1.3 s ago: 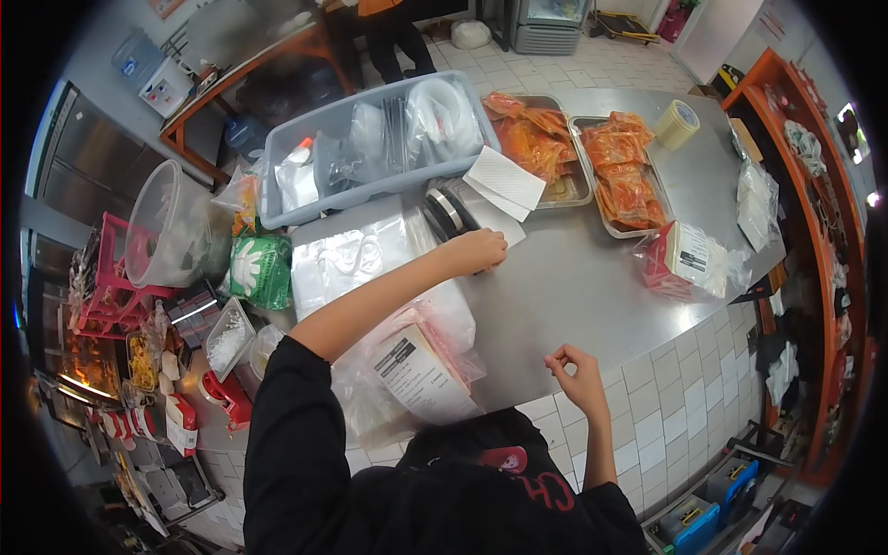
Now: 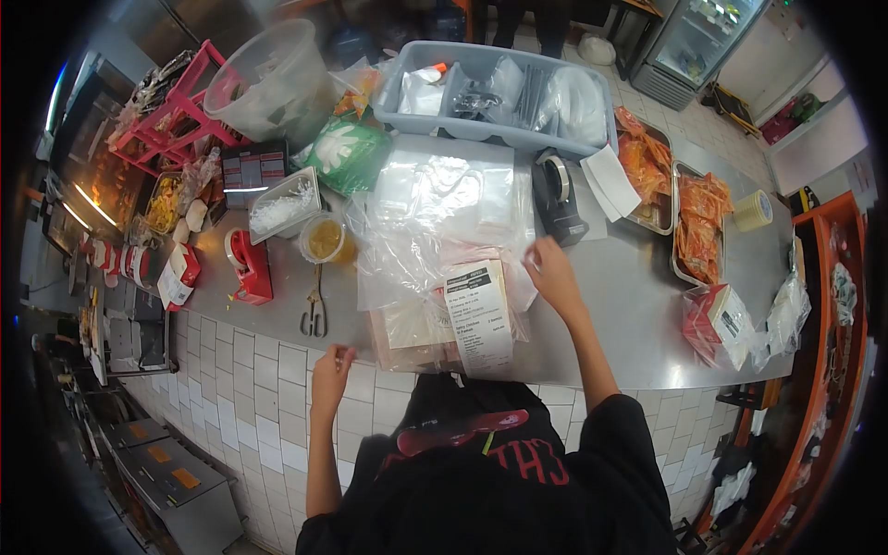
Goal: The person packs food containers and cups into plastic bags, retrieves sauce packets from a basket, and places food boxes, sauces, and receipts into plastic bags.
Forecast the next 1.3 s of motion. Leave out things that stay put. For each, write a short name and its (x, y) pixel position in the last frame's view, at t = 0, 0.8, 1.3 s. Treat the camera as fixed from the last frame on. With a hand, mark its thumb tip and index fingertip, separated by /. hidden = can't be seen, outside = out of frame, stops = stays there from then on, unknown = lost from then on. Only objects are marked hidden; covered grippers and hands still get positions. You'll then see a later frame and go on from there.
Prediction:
bagged red food box with receipt: (447, 314) (642, 306) (651, 302)
clear plastic bag: (447, 208) (447, 208) (443, 234)
left hand: (351, 350)/(346, 348) (522, 380)/(525, 367) (429, 300)/(434, 296)
right hand: (511, 271)/(524, 256) (677, 273)/(716, 261) (433, 190)/(438, 187)

